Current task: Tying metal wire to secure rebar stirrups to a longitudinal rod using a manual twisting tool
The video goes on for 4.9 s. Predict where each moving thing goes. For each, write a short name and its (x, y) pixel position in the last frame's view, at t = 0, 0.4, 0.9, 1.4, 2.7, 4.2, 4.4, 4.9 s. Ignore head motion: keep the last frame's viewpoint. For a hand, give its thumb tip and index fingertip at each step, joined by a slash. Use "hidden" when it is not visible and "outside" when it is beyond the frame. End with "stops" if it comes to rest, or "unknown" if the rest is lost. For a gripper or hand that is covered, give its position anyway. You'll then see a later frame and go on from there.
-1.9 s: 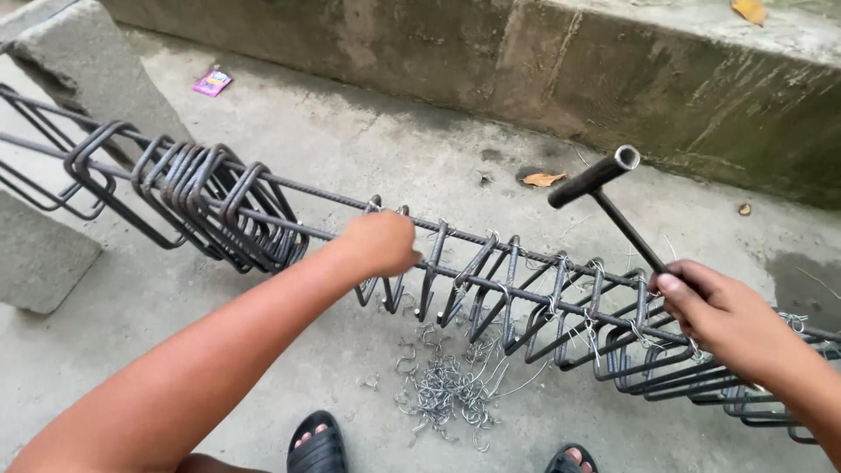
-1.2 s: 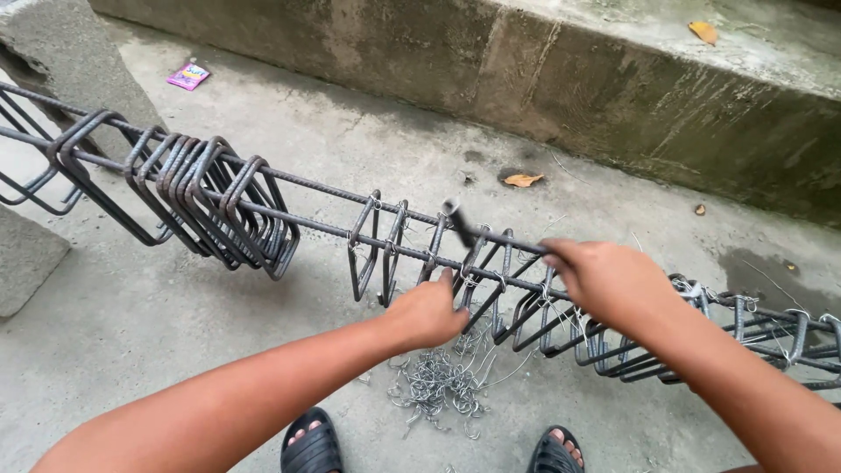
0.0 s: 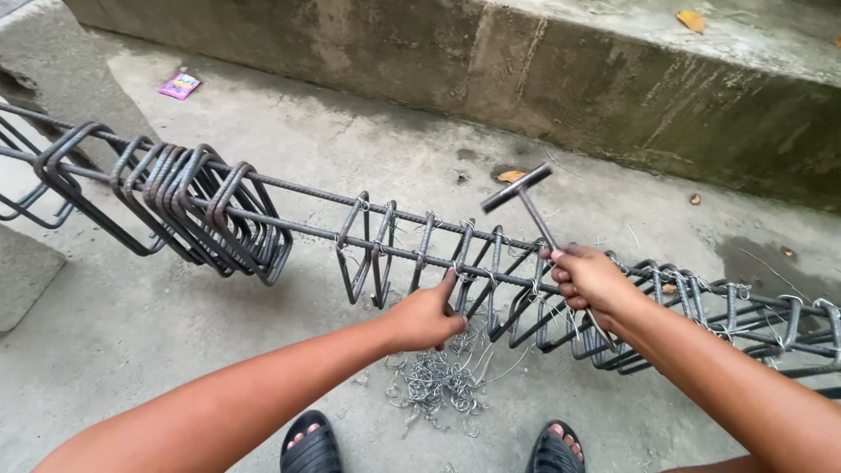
T-handled metal twisting tool: (539, 221) (556, 213) (612, 172) (706, 256) (665, 258) (519, 240) (502, 219) (468, 200)
left hand: (465, 325)/(452, 279) (465, 328)/(454, 281) (445, 317)/(443, 309) (436, 343)/(438, 347) (413, 350)/(408, 351) (375, 360)/(365, 360) (360, 356)/(359, 361) (373, 357)/(363, 355)
right hand: (556, 251)/(545, 253) (565, 249)/(551, 250) (595, 221)/(592, 235) (689, 217)/(691, 232) (704, 282)/(712, 284) (557, 257)/(577, 256) (542, 247)/(554, 250) (504, 233)/(513, 235)

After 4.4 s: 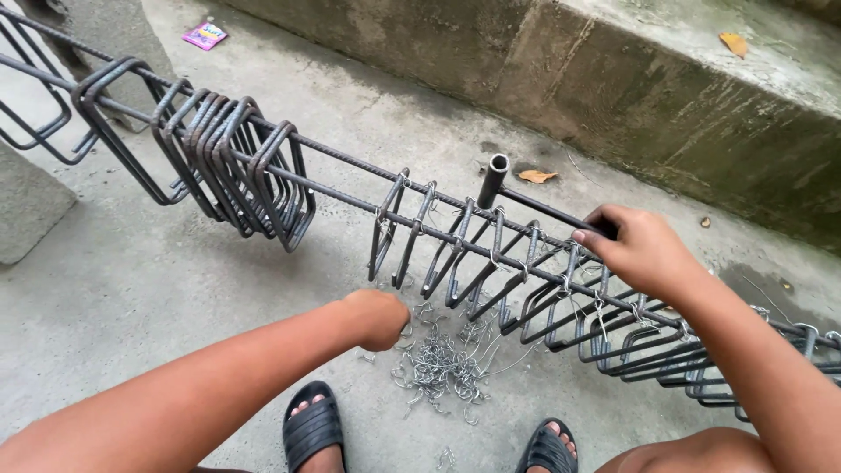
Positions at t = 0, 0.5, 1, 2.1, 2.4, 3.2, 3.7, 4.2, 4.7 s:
T-handled metal twisting tool: (541, 208) (512, 185) (462, 157) (475, 187) (492, 176) (484, 169) (526, 147) (565, 207) (607, 216)
left hand: (380, 329)/(378, 334) (391, 331)/(380, 329) (385, 324)/(383, 321) (374, 244)/(362, 236) (379, 237)/(368, 237) (398, 287)/(373, 297) (411, 340)/(401, 343) unknown
right hand: (580, 238)/(589, 242) (546, 220)/(550, 224) (499, 194)/(504, 201) (505, 211)/(509, 218) (519, 214)/(519, 220) (504, 209)/(505, 221) (529, 195)/(532, 212) (586, 232)/(592, 248) (632, 243)/(628, 249)

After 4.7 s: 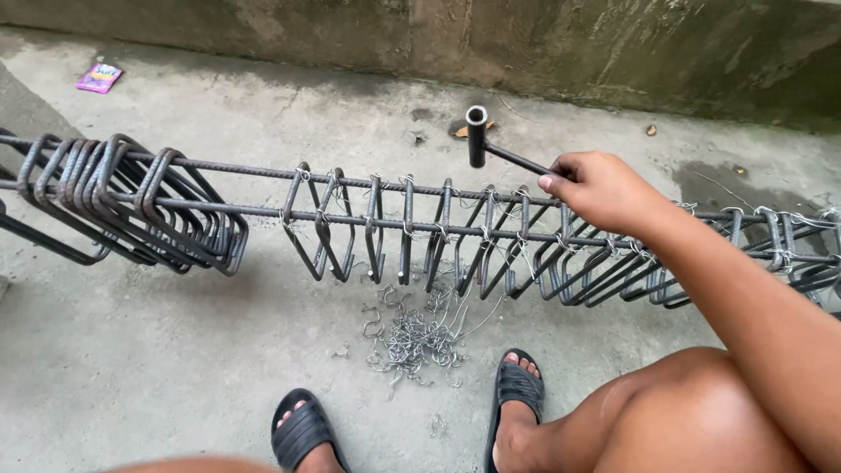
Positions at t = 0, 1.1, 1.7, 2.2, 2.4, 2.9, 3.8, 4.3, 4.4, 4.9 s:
T-handled metal twisting tool: (520, 162) (423, 210) (373, 179) (312, 197) (334, 185) (342, 144) (294, 148) (296, 178) (294, 181) (319, 182)
right hand: (548, 184)/(550, 190) (458, 218)/(455, 208) (403, 193)/(409, 188) (351, 211)/(353, 198) (362, 194)/(377, 197) (377, 168)/(393, 175) (330, 168)/(344, 178) (330, 188)/(352, 199) (327, 191)/(350, 204) (350, 189)/(378, 201)

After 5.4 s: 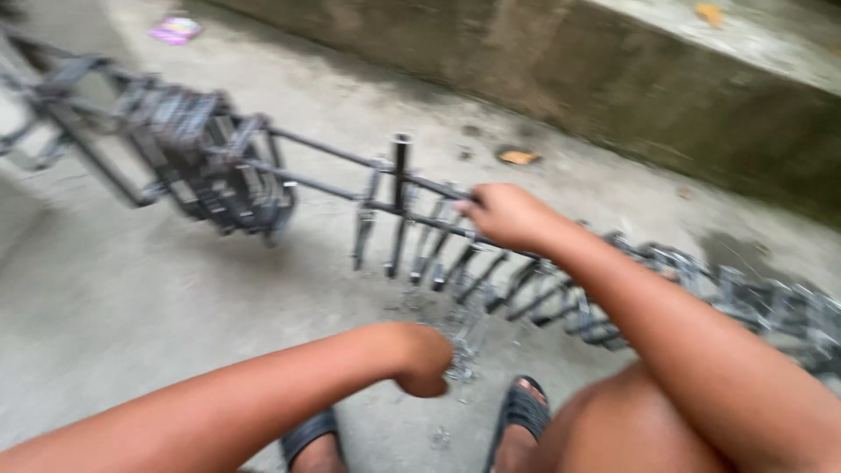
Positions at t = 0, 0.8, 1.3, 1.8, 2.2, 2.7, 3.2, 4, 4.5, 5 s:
T-handled metal twisting tool: (436, 188) (497, 163) (233, 117) (111, 114) (124, 132) (166, 147) (177, 151) (213, 161) (193, 157) (172, 151)
rectangular rebar stirrup: (263, 177) (263, 177) (263, 177) (263, 177) (263, 177) (263, 177) (263, 177) (275, 192) (289, 193) (280, 187)
left hand: (436, 384)/(414, 381) (449, 206)/(446, 233) (199, 147)/(191, 132) (111, 177)/(109, 148) (118, 184)/(120, 160) (142, 190)/(142, 170) (142, 203)/(163, 180) (200, 205)/(204, 187) (160, 199)/(175, 172) (133, 185)/(136, 186)
right hand: (460, 202)/(480, 219) (490, 205)/(476, 192) (531, 222)/(529, 217) (577, 207)/(568, 206) (581, 209)/(573, 212) (578, 211)/(572, 217) (577, 212)/(571, 217) (579, 219)/(576, 225) (578, 221)/(577, 226) (581, 227)/(581, 234)

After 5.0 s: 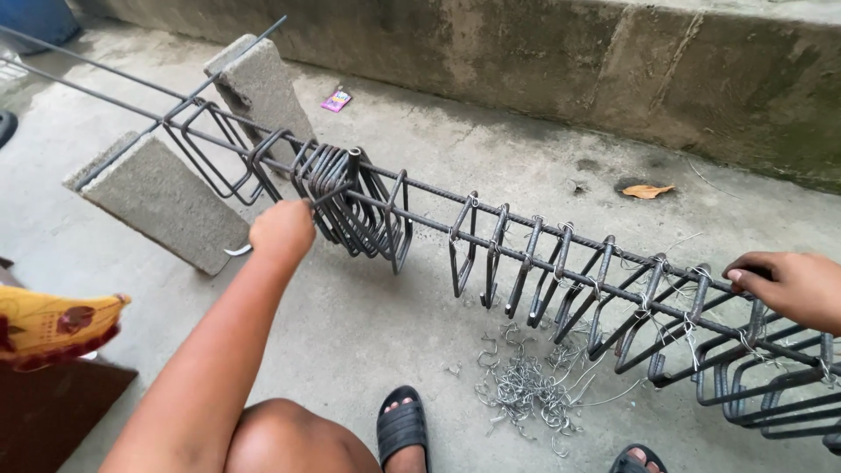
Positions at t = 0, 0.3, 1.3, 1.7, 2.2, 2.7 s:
T-handled metal twisting tool: (328, 194) (334, 196) (353, 180) (372, 189) (387, 196) (380, 195)
rectangular rebar stirrup: (399, 222) (408, 225) (414, 234) (414, 233) (428, 240) (430, 239)
left hand: (302, 220)/(304, 220) (312, 218)/(310, 223) (344, 212)/(347, 202) (352, 216)/(356, 203) (363, 221)/(367, 212) (356, 219)/(359, 215)

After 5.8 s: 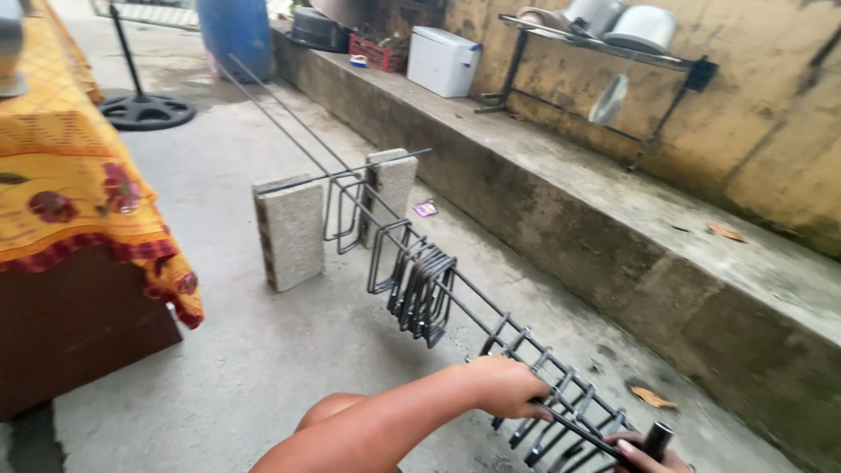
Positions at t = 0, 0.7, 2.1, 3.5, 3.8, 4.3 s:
T-handled metal twisting tool: (585, 434) (599, 454) outside outside outside outside
left hand: (550, 419)/(525, 405) (538, 419)/(520, 408) outside outside outside outside
right hand: (624, 445)/(609, 440) outside outside outside outside outside

